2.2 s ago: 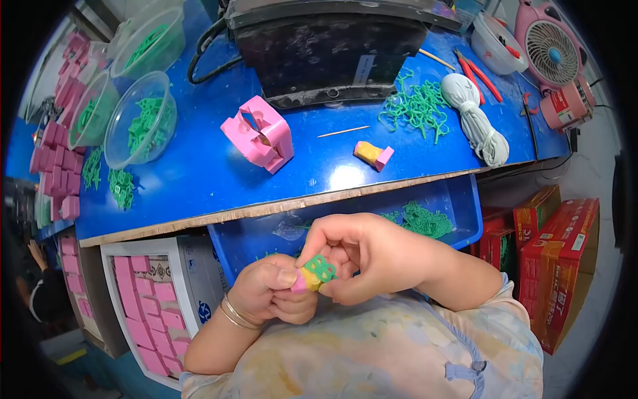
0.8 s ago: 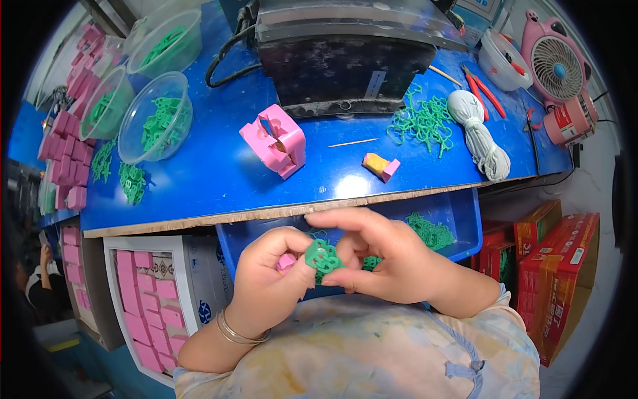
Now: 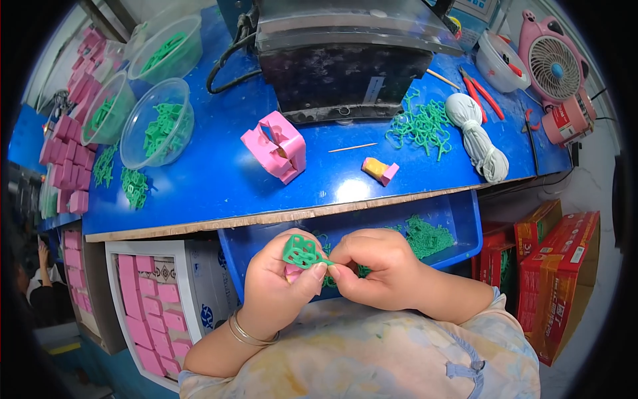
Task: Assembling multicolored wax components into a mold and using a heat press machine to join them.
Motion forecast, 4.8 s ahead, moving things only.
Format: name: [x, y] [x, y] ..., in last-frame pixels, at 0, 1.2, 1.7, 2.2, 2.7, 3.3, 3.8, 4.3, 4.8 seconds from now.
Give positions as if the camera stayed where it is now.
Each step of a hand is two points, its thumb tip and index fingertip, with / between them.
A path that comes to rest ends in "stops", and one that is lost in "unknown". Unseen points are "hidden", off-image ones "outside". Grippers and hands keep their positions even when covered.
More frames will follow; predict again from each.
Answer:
pink silicone mold: [275, 147] [275, 147] [275, 147] [275, 147] [275, 147] [275, 147] [278, 181] [281, 178] [315, 211]
pink and yellow mold insert: [293, 269] [281, 239] [300, 252] [300, 246] [313, 265] [332, 241] [306, 124] hidden hidden
pink and yellow mold insert: [380, 171] [349, 227] [330, 258] [321, 252] [332, 283] [331, 267] [303, 141] [294, 179] [316, 213]
left hand: [321, 268]/[319, 253] [279, 251]/[271, 221] [298, 263]/[296, 230] [311, 262]/[296, 204] [313, 274]/[268, 183] [307, 255]/[290, 206] [280, 199]/[256, 151] [305, 207]/[259, 145] [303, 218]/[292, 161]
right hand: [332, 272]/[336, 271] [355, 242]/[356, 215] [332, 275]/[333, 249] [325, 276]/[325, 256] [325, 305]/[308, 251] [331, 273]/[323, 222] [304, 174]/[293, 108] [307, 199]/[280, 131] [331, 256]/[327, 172]

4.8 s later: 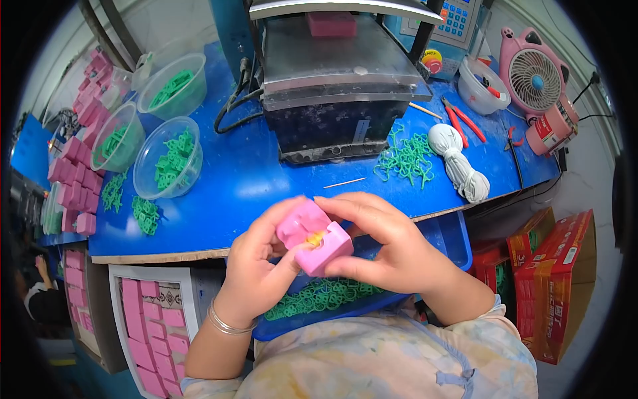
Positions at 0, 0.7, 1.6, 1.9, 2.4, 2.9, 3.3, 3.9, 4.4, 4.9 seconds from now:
pink silicone mold: [314, 237] [321, 263] [340, 273] [350, 278] [344, 271] [220, 222] [255, 218] [323, 244] [323, 224] [359, 56]
pink silicone mold: [331, 24] [331, 24] [331, 24] [331, 24] [331, 24] [331, 24] [340, 169] [240, 192] [240, 192] [251, 203]
clear plastic plate: [341, 68] [341, 68] [341, 68] [341, 68] [341, 68] [338, 75] [343, 211] [343, 222] [334, 248] [366, 147]
left hand: [304, 244]/[293, 196] [335, 287]/[314, 233] [350, 315]/[329, 244] [348, 300]/[342, 237] [347, 296]/[322, 240] [208, 264]/[238, 197] [323, 265]/[211, 148] [337, 274]/[326, 239] [343, 262]/[318, 211] [263, 213]/[235, 183]
right hand: [329, 275]/[323, 205] [333, 279]/[333, 244] [367, 274]/[331, 236] [347, 218]/[318, 263] [338, 278]/[308, 261] [401, 71]/[346, 101] [399, 272]/[347, 241] [382, 283]/[350, 250] [371, 303]/[338, 277] [469, 166]/[388, 136]

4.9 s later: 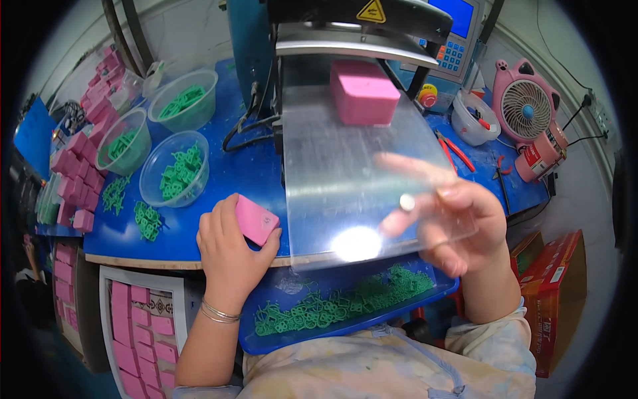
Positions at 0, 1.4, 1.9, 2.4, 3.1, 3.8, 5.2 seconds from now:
pink silicone mold: [253, 219] [129, 361] outside [149, 392] hidden hidden hidden
pink silicone mold: [162, 325] [162, 325] [162, 325] [162, 325] [264, 266] [307, 226] [282, 212]
clear plastic plate: [364, 175] hidden hidden hidden [344, 107] stops
green wax ring pattern: hidden hidden hidden hidden hidden [302, 231] [361, 200]
left hand: [264, 230]/[239, 200] [143, 367]/[118, 355] outside/[151, 398] [162, 342]/[144, 334] [263, 287]/[227, 234] [307, 257]/[290, 210] [297, 237]/[262, 197]
right hand: [453, 192]/[384, 165] [432, 108]/[419, 117] unknown

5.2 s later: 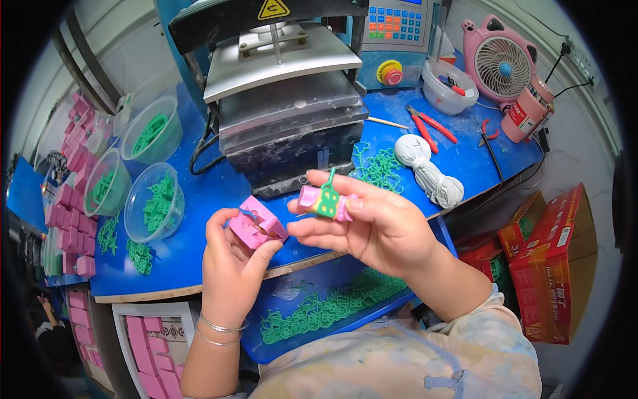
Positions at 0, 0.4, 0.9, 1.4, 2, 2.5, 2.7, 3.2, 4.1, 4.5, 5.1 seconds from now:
pink silicone mold: [256, 224] [267, 217] stops
green wax ring pattern: [327, 200] [310, 270] [311, 302] [323, 354] [319, 363] [307, 344] [304, 334] [240, 290] [290, 298] [298, 305] [295, 310]
pink and yellow mold insert: [309, 198] [294, 275] [295, 307] [310, 360] [306, 370] [292, 353] [286, 343] [246, 289] [271, 299] [277, 303] [277, 309]
pink and yellow mold insert: [345, 207] [327, 261] [325, 297] [337, 346] [336, 353] [327, 332] [322, 320] [335, 223] [337, 215] stops
left hand: [276, 246]/[235, 212] [322, 291]/[303, 246] [323, 318]/[306, 287] [339, 358]/[327, 339] [335, 365]/[317, 351] [325, 356]/[304, 332] [322, 346]/[300, 320] [244, 301]/[250, 280] [266, 292]/[283, 312] [280, 303]/[299, 306] [276, 299]/[274, 324]
right hand: [351, 198]/[310, 175] [330, 265]/[307, 217] [325, 294]/[308, 265] [329, 349]/[324, 331] [330, 354]/[335, 342] [321, 336]/[328, 318] [317, 326]/[325, 306] [339, 227]/[348, 209] [292, 317]/[275, 286] [296, 324]/[279, 295] [299, 318]/[274, 297]

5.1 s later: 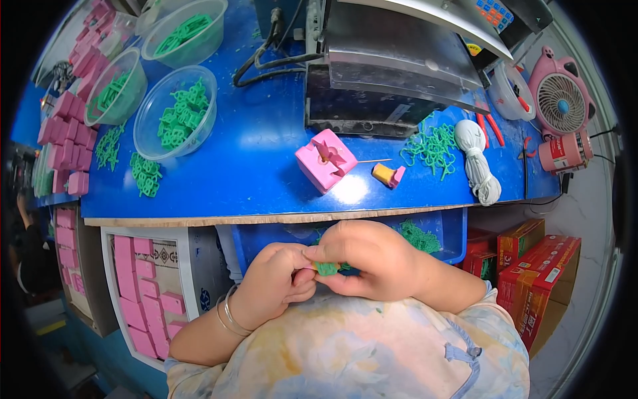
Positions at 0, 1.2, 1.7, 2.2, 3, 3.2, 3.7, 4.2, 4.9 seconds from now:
green wax ring pattern: [327, 268] [327, 245] [326, 254] [325, 257] [357, 245] [357, 247] [335, 258] [338, 248] [325, 247]
pink and yellow mold insert: [312, 266] [313, 256] [314, 265] [314, 265] [237, 203] [247, 165] stops
black soldering iron: [526, 176] [526, 176] [526, 176] [526, 176] [526, 176] [526, 176] [526, 176] [527, 169] [599, 250]
left hand: [306, 251]/[299, 280] [321, 268]/[311, 263] [326, 277]/[317, 277] [315, 269]/[310, 280] [238, 213]/[234, 207] [245, 179]/[231, 162] [331, 271]/[331, 261] [335, 264]/[347, 250] [334, 268]/[339, 248]
right hand: [328, 276]/[312, 253] [323, 247]/[314, 250] [324, 263]/[313, 256] [321, 264]/[316, 259] [368, 228]/[339, 234] [371, 222]/[333, 234] [347, 242]/[333, 241] [523, 180]/[529, 178] [582, 293]/[591, 270]

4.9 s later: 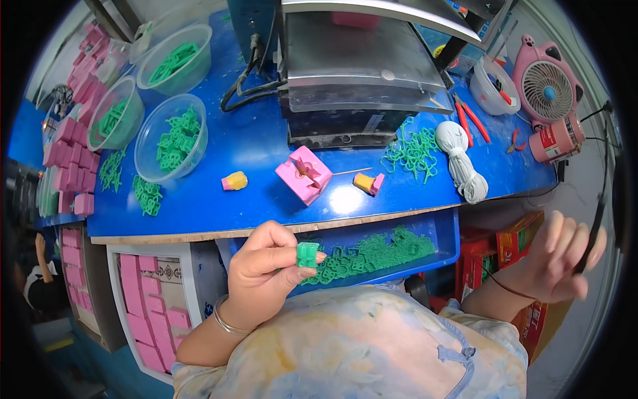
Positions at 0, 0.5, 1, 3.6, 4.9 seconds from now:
black soldering iron: [592, 234] [397, 308] [389, 300] [377, 307] [398, 310]
left hand: [318, 274]/[321, 255] [311, 271]/[312, 254] [308, 268]/[302, 258] [307, 272]/[310, 259] [307, 269]/[306, 253]
right hand: [578, 283]/[587, 257] [393, 338]/[395, 316] [387, 324]/[391, 307] [379, 325]/[377, 311] [395, 329]/[399, 318]

